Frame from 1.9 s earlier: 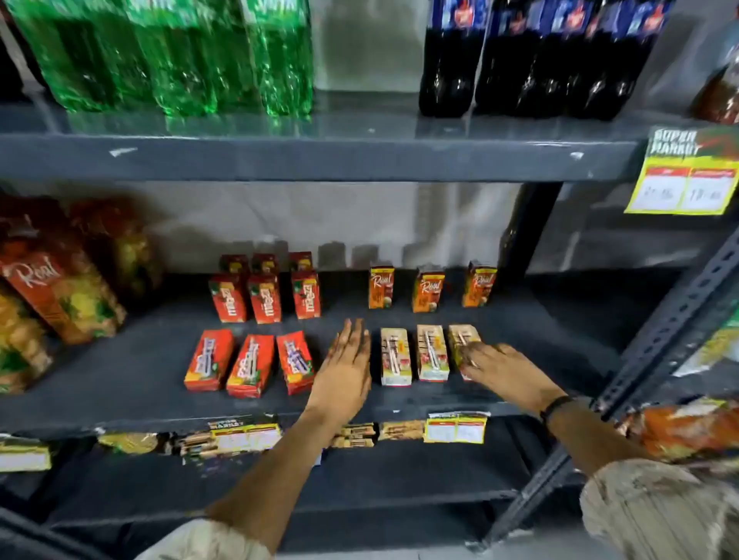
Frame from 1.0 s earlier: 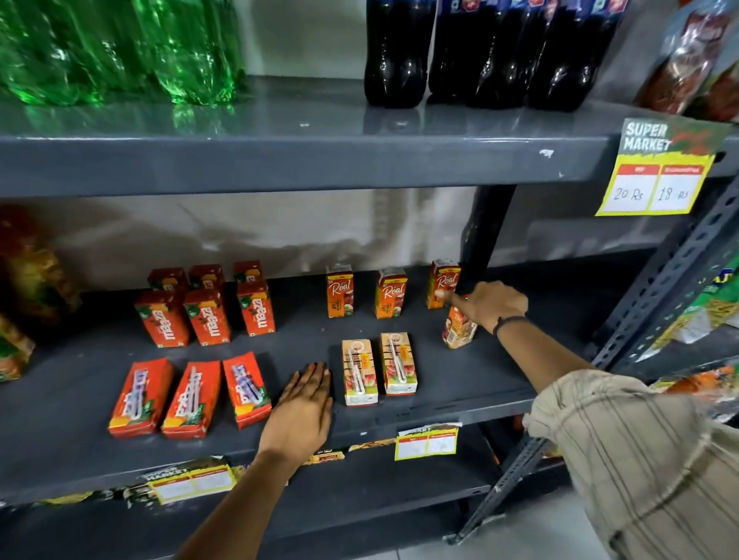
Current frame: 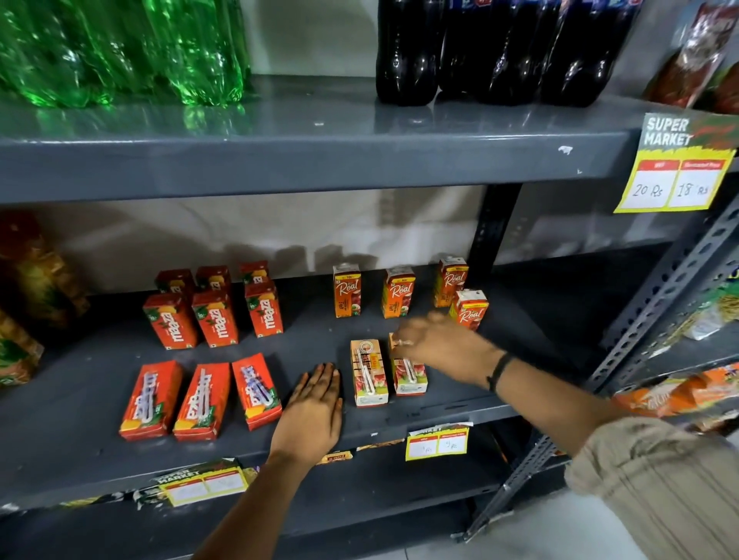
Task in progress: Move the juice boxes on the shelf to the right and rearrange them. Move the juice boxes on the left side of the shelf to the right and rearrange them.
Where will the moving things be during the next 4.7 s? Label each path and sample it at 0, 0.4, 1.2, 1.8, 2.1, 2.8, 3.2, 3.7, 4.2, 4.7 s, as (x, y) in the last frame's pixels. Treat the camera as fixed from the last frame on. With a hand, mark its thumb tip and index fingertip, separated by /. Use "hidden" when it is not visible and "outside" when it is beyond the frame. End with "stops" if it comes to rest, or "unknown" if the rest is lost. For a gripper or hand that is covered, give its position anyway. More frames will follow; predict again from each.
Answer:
small orange Real juice box: (408, 366) (407, 326) (408, 332) (408, 323) stops
small orange Real juice box: (369, 372) (369, 372) (369, 372) (369, 372) (365, 367) (358, 336) (360, 342) (360, 329) (360, 322) (360, 322)
left hand: (338, 397)/(335, 366) (339, 395)/(336, 364) (339, 394)/(336, 364) (339, 394)/(337, 362) (338, 395)/(335, 362) (338, 395)/(335, 362) (338, 394)/(334, 361) (339, 394)/(335, 362) (174, 392)/(179, 358) (119, 414)/(114, 381)
right hand: (427, 349)/(391, 345) (410, 340)/(411, 315) (406, 320)/(415, 307) (414, 312)/(381, 287) (379, 382)/(353, 384) (340, 332)/(374, 331) (339, 323)/(365, 320) (370, 319)/(347, 294) (313, 353)/(270, 349) (284, 402)/(251, 390)

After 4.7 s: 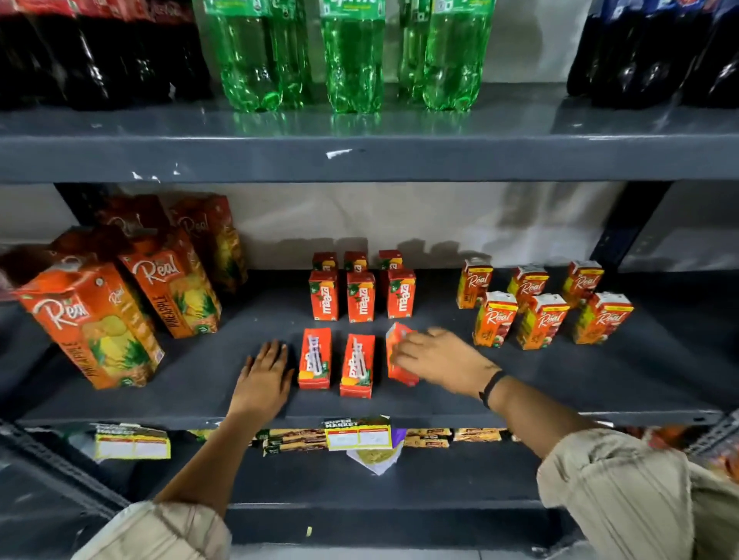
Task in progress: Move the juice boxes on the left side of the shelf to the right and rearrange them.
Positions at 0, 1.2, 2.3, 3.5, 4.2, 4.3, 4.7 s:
red Maaza juice box: (402, 353) (407, 332) (395, 324) stops
red Maaza juice box: (358, 365) (358, 365) (351, 325) (358, 324) (353, 316) stops
red Maaza juice box: (315, 358) (315, 358) (315, 358) (315, 358) (298, 339) (306, 319) (310, 332)
right hand: (430, 377)/(402, 362) (412, 325)/(410, 304) (344, 327)/(367, 304) (366, 319)/(350, 292) (314, 344)/(307, 323) (300, 328)/(319, 309) (280, 308)/(326, 313)

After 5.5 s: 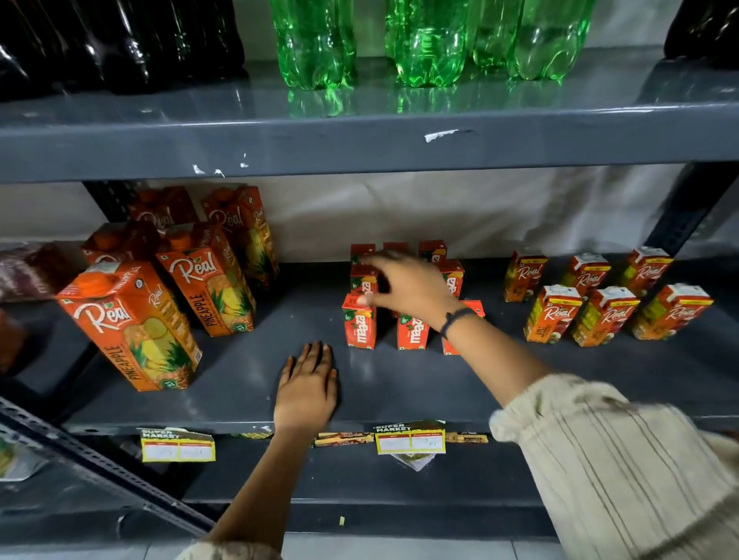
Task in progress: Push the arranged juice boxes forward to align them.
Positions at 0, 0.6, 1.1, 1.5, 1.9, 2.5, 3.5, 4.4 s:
small orange Real juice box: (671, 313) (671, 313) (671, 313) (671, 313) (671, 313) (671, 313) (628, 312) (640, 372)
small orange Real juice box: (604, 316) (604, 316) (604, 316) (604, 316) (604, 316) (604, 316) (591, 316) (593, 374)
small orange Real juice box: (552, 314) (552, 314) (552, 314) (552, 314) (552, 314) (552, 314) (573, 313) (571, 369)
red Maaza juice box: (465, 320) (459, 325) (443, 326) (439, 364) (441, 369) (432, 369) stops
red Maaza juice box: (412, 329) (412, 329) (417, 322) (409, 367) (408, 375) (397, 373) stops
red Maaza juice box: (360, 322) (358, 322) (376, 326) (364, 365) (365, 371) stops
left hand: (331, 367)/(326, 340) (369, 350)/(352, 320) (398, 358)/(390, 330) (392, 399)/(379, 367) (384, 412)/(349, 330) (562, 311)/(538, 263) (586, 342)/(553, 306) (584, 403)/(557, 361)
right hand: (358, 299)/(361, 256) (449, 349)/(461, 322) (423, 357)/(429, 325) (414, 398)/(419, 363) (419, 403)/(432, 330) (705, 280)/(725, 254) (608, 335)/(627, 299) (620, 404)/(609, 360)

